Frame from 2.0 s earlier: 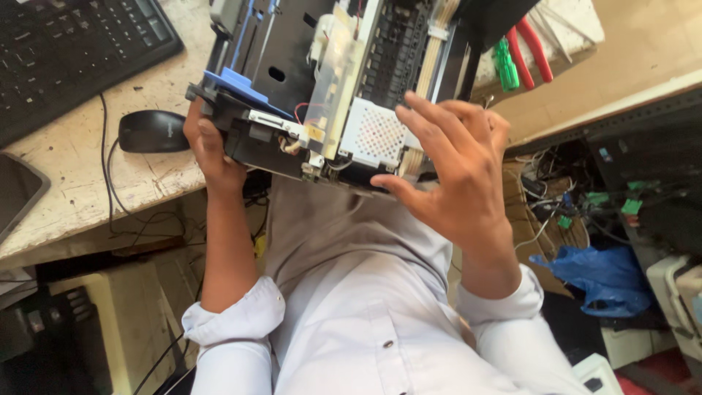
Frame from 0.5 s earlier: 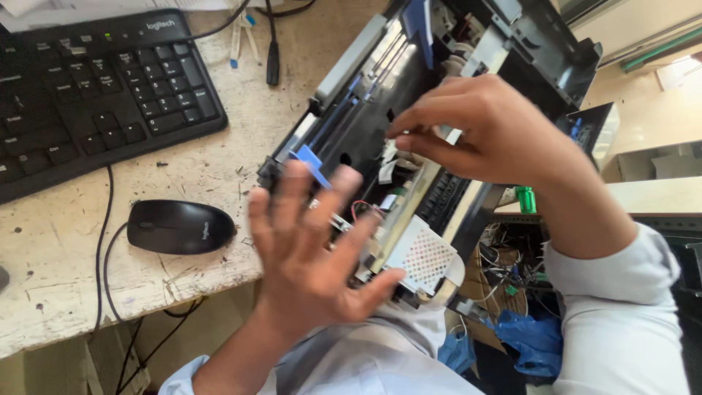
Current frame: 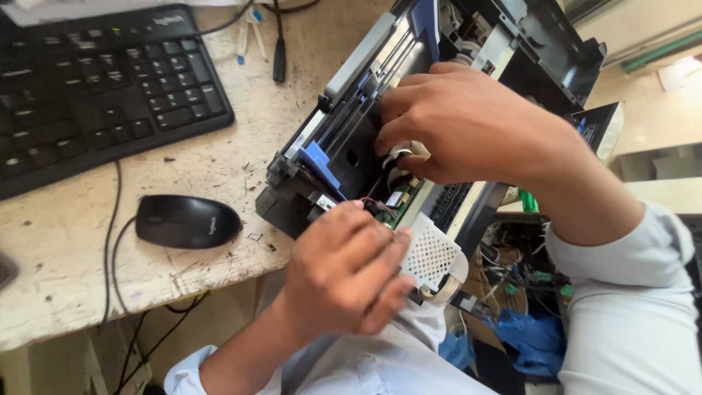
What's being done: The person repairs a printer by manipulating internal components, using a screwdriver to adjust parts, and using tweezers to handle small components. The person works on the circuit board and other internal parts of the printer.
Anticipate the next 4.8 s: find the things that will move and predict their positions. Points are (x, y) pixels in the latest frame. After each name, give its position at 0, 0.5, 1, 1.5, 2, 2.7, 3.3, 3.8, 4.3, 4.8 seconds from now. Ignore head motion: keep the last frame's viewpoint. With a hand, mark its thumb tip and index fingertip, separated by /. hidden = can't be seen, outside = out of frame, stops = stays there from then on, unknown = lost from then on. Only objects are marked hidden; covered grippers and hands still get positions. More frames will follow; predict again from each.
opened black printer: (439, 154) (502, 205) (502, 205) (502, 205) (502, 205) (502, 205) (449, 141) (426, 143) (418, 149) (417, 148)
white ribbon cable: (404, 157) (427, 181) (446, 198) (438, 183) (435, 184) (440, 171) (432, 161) (417, 162) (416, 169) (419, 161)
left hand: (406, 268)/(402, 231) (410, 175)/(404, 163) (417, 182)/(401, 176) (396, 179)/(392, 179) (409, 178)/(390, 180) (465, 258)/(445, 226) (442, 284)/(442, 223) (413, 228)/(429, 216) (415, 221)/(420, 219) (417, 216)/(427, 211)
right hand: (409, 167)/(388, 150) (438, 198)/(413, 171) (430, 200)/(420, 184) (424, 187)/(418, 174) (425, 179)/(418, 167) (441, 168)/(431, 157) (433, 174)/(425, 165) (439, 175)/(424, 163) (442, 175)/(427, 169) (442, 170)/(426, 162)

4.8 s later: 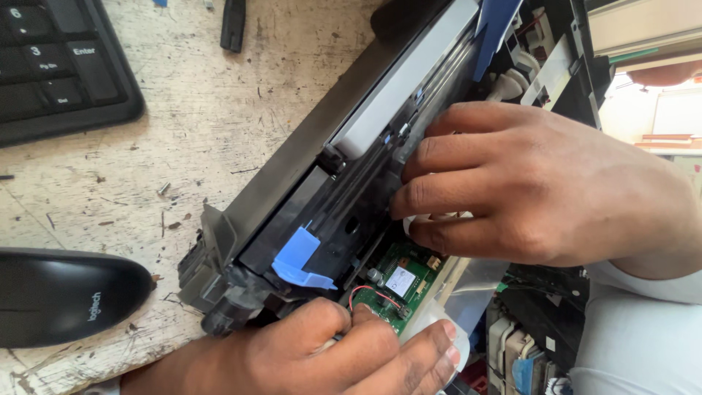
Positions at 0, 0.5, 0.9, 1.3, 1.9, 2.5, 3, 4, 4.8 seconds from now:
opened black printer: (406, 187) (403, 191) (399, 193) (398, 196) (399, 194) (401, 196) (398, 195) (411, 180) (454, 191)
white ribbon cable: (412, 222) (423, 190) (419, 187) (422, 191) (421, 187) (420, 190) (420, 189) (416, 193) hidden
left hand: (411, 337)/(434, 343) (425, 334)/(450, 338) (435, 337)/(445, 340) (434, 347)/(440, 342) (417, 340)/(445, 343) (413, 326)/(444, 337) (412, 335)/(440, 339) (408, 383)/(424, 339) outside/(470, 367)
right hand: (452, 251)/(427, 233) (459, 252)/(443, 225) (452, 245)/(439, 216) (445, 244)/(438, 215) (444, 238)/(433, 208) (440, 243)/(429, 214) (440, 244)/(440, 217) (453, 245)/(429, 229) (463, 268)/(452, 253)

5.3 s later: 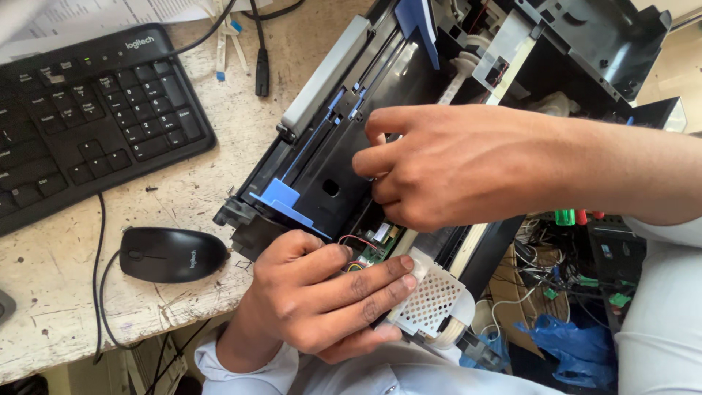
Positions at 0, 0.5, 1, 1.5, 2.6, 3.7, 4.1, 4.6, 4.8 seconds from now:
opened black printer: (433, 165) (439, 169) (434, 161) (430, 156) (383, 141) (382, 147) stops
white ribbon cable: hidden hidden (382, 172) (384, 166) (394, 148) (400, 164) (399, 164) stops
left hand: (404, 319)/(409, 272) (408, 318)/(409, 273) (406, 313)/(410, 266) (404, 311)/(409, 264) (382, 253)/(393, 247) (384, 265)/(393, 256) (385, 263)/(394, 255) (387, 260)/(396, 256) (388, 255)/(395, 253)
right hand: (422, 220)/(426, 205) (425, 221)/(421, 207) (426, 212)/(419, 202) (427, 209)/(409, 197) (415, 187)/(391, 172) (420, 194)/(393, 182) (423, 193)/(391, 182) (415, 196)/(387, 184) (412, 195)/(384, 185)

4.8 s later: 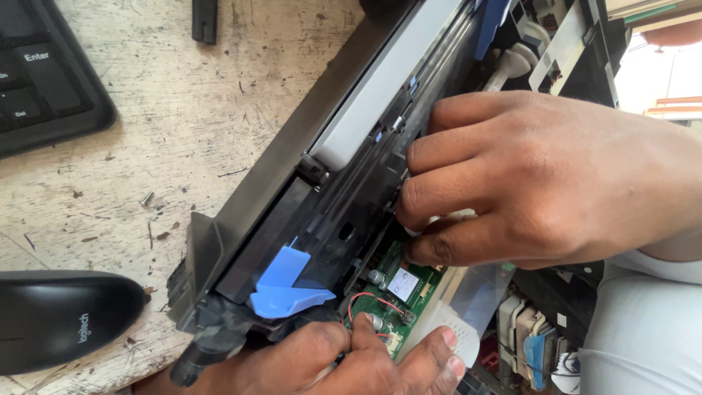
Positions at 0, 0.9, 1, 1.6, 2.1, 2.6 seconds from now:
left hand: (416, 341)/(438, 350) (415, 342)/(441, 348) (416, 342)/(443, 347) (425, 339)/(441, 345) (416, 333)/(437, 344) (391, 338)/(414, 348)

